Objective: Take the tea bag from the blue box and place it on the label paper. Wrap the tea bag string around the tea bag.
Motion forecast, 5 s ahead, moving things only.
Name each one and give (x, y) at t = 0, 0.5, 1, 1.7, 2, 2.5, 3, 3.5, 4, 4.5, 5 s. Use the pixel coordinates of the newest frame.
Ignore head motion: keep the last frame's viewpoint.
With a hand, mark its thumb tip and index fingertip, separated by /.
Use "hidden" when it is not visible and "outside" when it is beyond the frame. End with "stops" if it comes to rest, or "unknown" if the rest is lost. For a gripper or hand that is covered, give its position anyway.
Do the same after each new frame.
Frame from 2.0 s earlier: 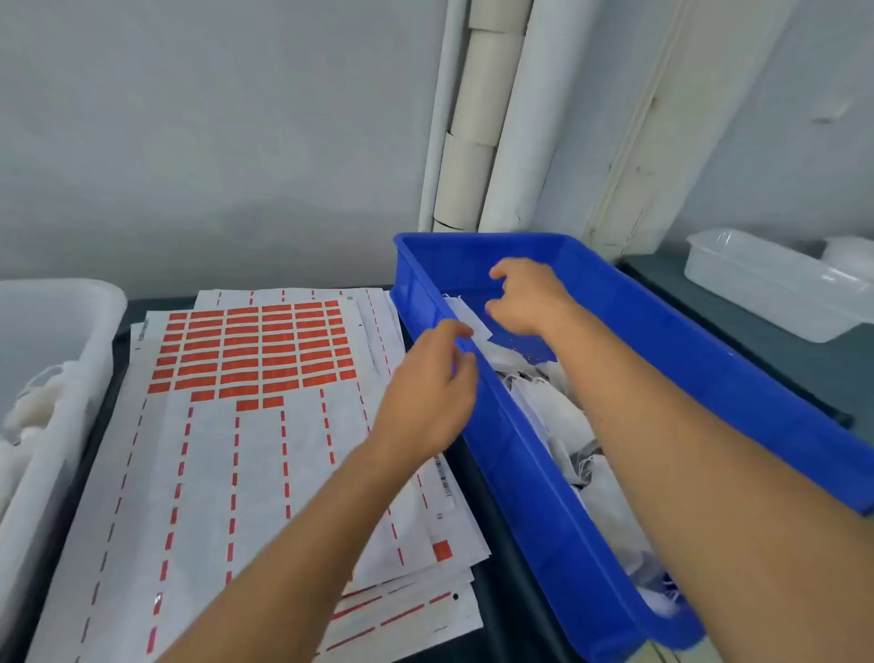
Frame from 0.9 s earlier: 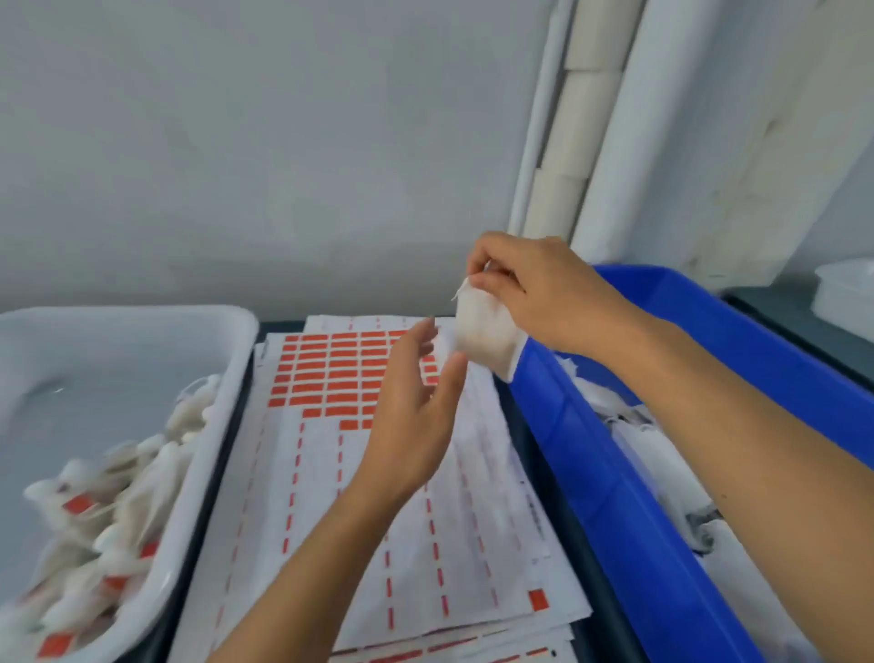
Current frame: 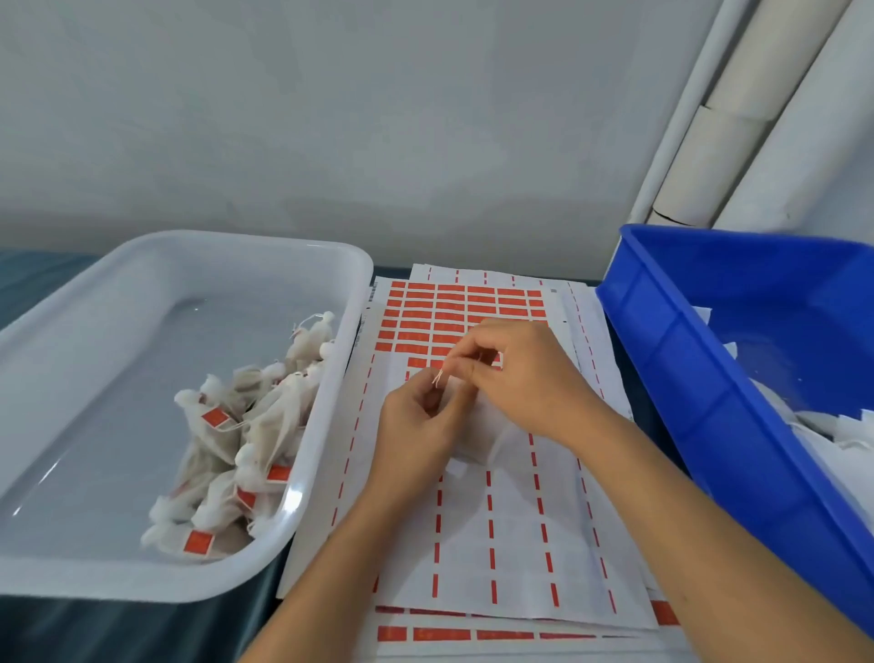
white tea bag with string: (477, 429) (485, 413) (488, 412) (471, 410) (475, 426) (465, 404) (488, 420) (478, 415) (482, 412) (467, 406) (483, 419)
left hand: (467, 375)/(477, 379) (478, 378)/(478, 414) (512, 400)/(495, 393) (482, 379)/(497, 425) (485, 386)/(510, 426) (475, 370)/(502, 375) (507, 409)/(517, 434) (497, 404)/(506, 413) (503, 397)/(503, 408) (485, 389)/(493, 393) (498, 389)/(514, 411)
right hand: (448, 359)/(444, 364) (492, 283)/(485, 299) (500, 266)/(489, 288) (541, 342)/(533, 299) (483, 384)/(487, 388) (496, 394)/(497, 408) (490, 386)/(487, 392) (494, 386)/(494, 393) (507, 387)/(503, 391) (493, 398)/(491, 394) (506, 390)/(511, 385)

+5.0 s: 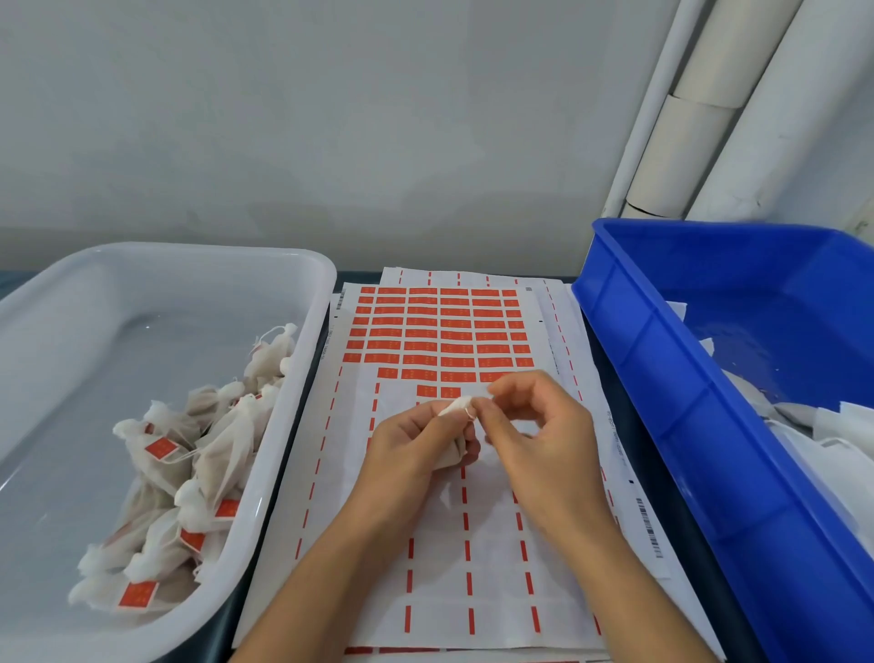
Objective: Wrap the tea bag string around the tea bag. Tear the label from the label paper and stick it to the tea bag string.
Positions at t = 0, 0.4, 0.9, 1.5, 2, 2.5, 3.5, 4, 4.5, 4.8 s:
white tea bag with string: (453, 433) (445, 434) (451, 428) (432, 414) (447, 418) (429, 431) (416, 451) (394, 449) (411, 447) (410, 447)
sheet of red labels: (478, 465) (478, 465) (478, 465) (478, 465) (478, 465) (478, 465) (478, 465) (478, 465) (399, 393) (398, 393)
left hand: (467, 401)/(487, 423) (458, 402)/(484, 419) (461, 406)/(483, 423) (459, 399)/(460, 380) (444, 400)/(465, 398) (466, 415)/(473, 415) (423, 386)/(433, 390) (373, 380)/(386, 385) stops
right hand: (476, 401)/(481, 396) (465, 422)/(469, 398) (461, 424)/(471, 416) (468, 404)/(472, 407) (501, 389)/(489, 403) (511, 385)/(494, 384) (442, 366)/(437, 375) (401, 398)/(427, 366) (411, 396)/(455, 371) (408, 393)/(446, 377)

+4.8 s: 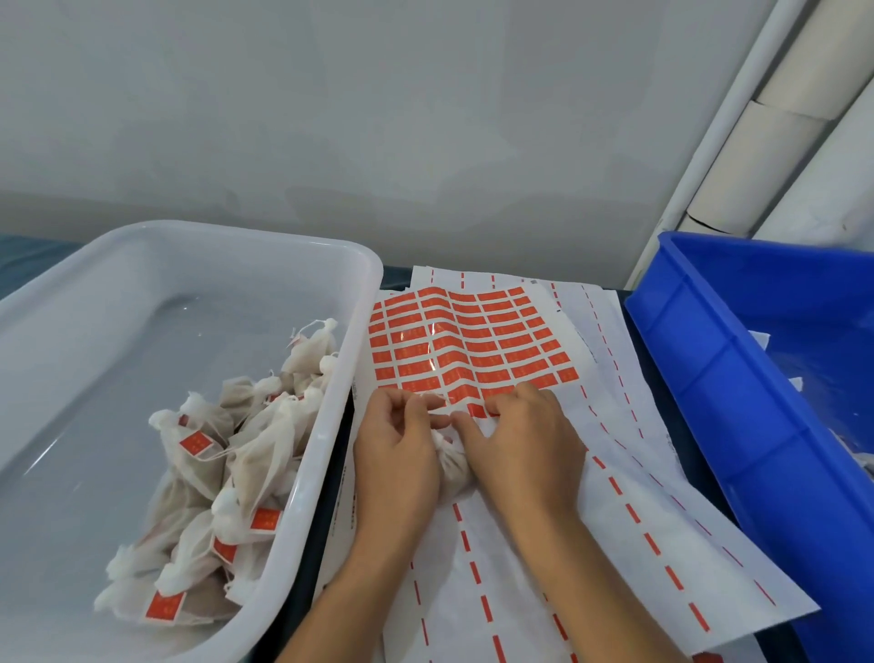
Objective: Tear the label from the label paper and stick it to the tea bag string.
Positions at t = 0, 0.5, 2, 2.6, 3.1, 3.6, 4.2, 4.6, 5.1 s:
white tea bag with string: (452, 466) (452, 470) (460, 475) (486, 497) (497, 510) stops
sheet of red labels: (481, 429) (454, 439) (503, 445) (534, 459) stops
red sticker label: (479, 409) (476, 410) (548, 375) (547, 421) (542, 428) (536, 432) (523, 429) (523, 429) (536, 435)
left hand: (413, 394)/(428, 399) (415, 394)/(430, 401) (431, 390)/(442, 398) (483, 408)/(496, 424) (511, 423)/(530, 441) (505, 421)/(526, 440) (502, 418)/(518, 433) (499, 419)/(515, 434) (513, 430)/(506, 426)
right hand: (451, 406)/(489, 390) (457, 399)/(483, 398) (560, 360)/(555, 370) (533, 441)/(549, 416) (542, 429)/(524, 419) (536, 431)/(522, 417) (557, 412)/(531, 399) (533, 427)/(515, 421) (531, 434)/(522, 434)

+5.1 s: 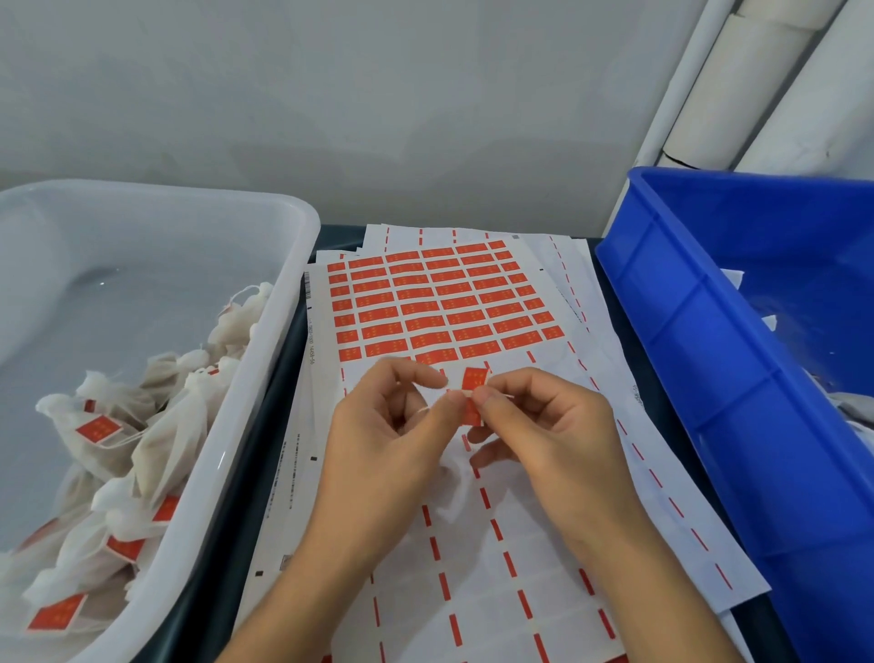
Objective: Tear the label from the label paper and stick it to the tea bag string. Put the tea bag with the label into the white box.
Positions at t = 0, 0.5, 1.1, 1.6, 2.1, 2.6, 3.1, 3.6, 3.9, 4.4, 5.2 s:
white tea bag with string: (437, 481) hidden hidden (434, 485) (433, 486) (435, 487) (432, 486) (443, 485) (447, 482) (416, 430) (251, 429)
red sticker label: (472, 394) (478, 402) (476, 398) (483, 407) (480, 406) (481, 406) (473, 406) (480, 412) (478, 416) (488, 396) (291, 377)
left hand: (459, 391)/(450, 387) (473, 407)/(471, 393) (476, 405)/(476, 385) (468, 401)/(470, 396) (464, 397)/(469, 392) (467, 396)/(473, 396) (456, 391)/(466, 397) (463, 401)/(472, 410) (462, 400)/(472, 411) (464, 410)/(465, 393) (265, 326)/(290, 283)
right hand: (479, 394)/(470, 395) (492, 404)/(476, 406) (504, 389)/(489, 391) (501, 377)/(490, 377) (500, 376)/(490, 376) (501, 376)/(488, 379) (479, 405)/(481, 373) (485, 396)/(477, 393) (481, 401)/(474, 400) (497, 382)/(488, 382) (255, 328)/(275, 299)

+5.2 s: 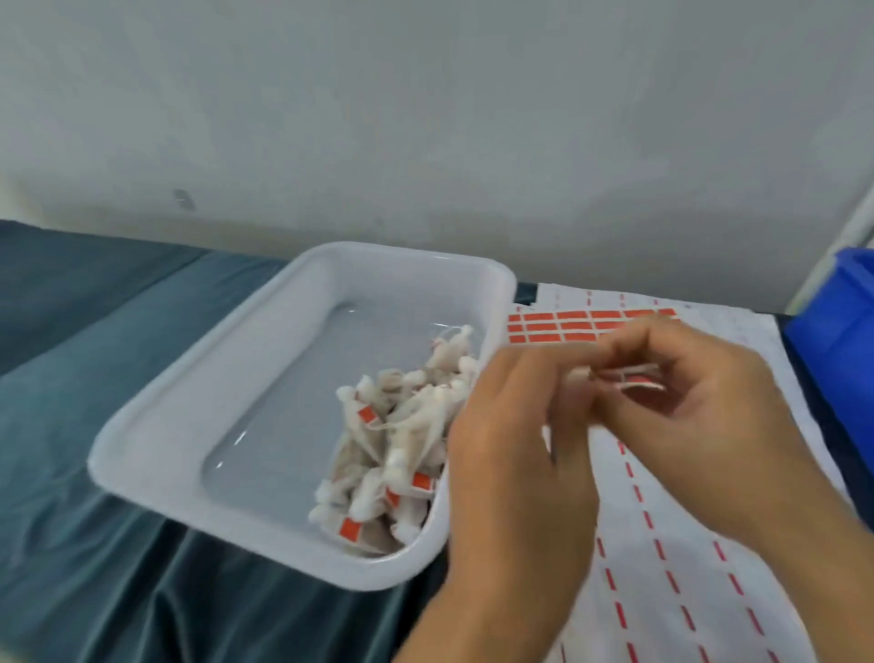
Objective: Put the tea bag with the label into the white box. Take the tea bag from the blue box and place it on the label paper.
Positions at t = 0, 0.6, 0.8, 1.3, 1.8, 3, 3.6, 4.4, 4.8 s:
white tea bag with string: (483, 435) (401, 414) (410, 403) stops
sheet of red labels: (621, 472) (621, 472) (621, 472) (621, 472) (677, 468) (781, 464) stops
red sticker label: (504, 402) (407, 373) (417, 392) hidden hidden (382, 424) stops
white tea bag with string: hidden hidden hidden hidden hidden outside (645, 420) (681, 476) (661, 467)
left hand: (564, 365)/(602, 343) (374, 391)/(393, 365) (401, 371)/(412, 341) (827, 503)/outside (855, 594)/outside (784, 423)/(771, 371) (656, 424)/(671, 434) (679, 437)/(653, 495) (691, 446)/(663, 475)
right hand: (559, 365)/(566, 349) (403, 380)/(400, 376) (419, 355)/(415, 356) (839, 495)/(858, 537) outside outside (637, 389)/(637, 384) (738, 320)/(711, 350) (730, 359)/(706, 376)

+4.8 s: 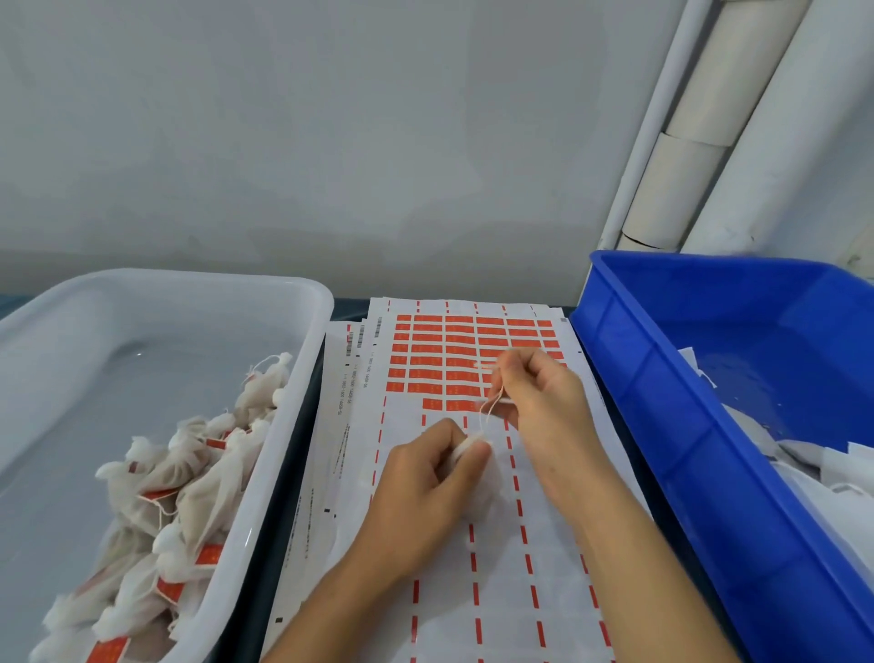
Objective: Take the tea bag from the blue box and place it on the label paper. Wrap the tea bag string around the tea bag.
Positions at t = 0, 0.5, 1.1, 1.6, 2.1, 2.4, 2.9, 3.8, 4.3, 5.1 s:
white tea bag with string: (468, 465) (459, 474) (478, 476) (440, 430) (445, 448) (444, 448) (443, 437) (457, 452) (449, 449) (441, 449)
left hand: (486, 440)/(472, 472) (467, 424)/(470, 459) (481, 439)/(507, 473) (439, 404)/(467, 409) (477, 443)/(475, 468) (469, 441)/(472, 447) (469, 423)/(473, 426) (468, 431)/(484, 449) (457, 427)/(481, 440) (463, 436)/(480, 452)
right hand: (513, 353)/(496, 372) (463, 432)/(451, 412) (496, 412)/(493, 411) (475, 424)/(474, 420) (466, 430)/(462, 430) (470, 434)/(467, 435) (471, 427)/(468, 424) (475, 421)/(476, 418) (463, 449)/(462, 420) (466, 449)/(475, 444)

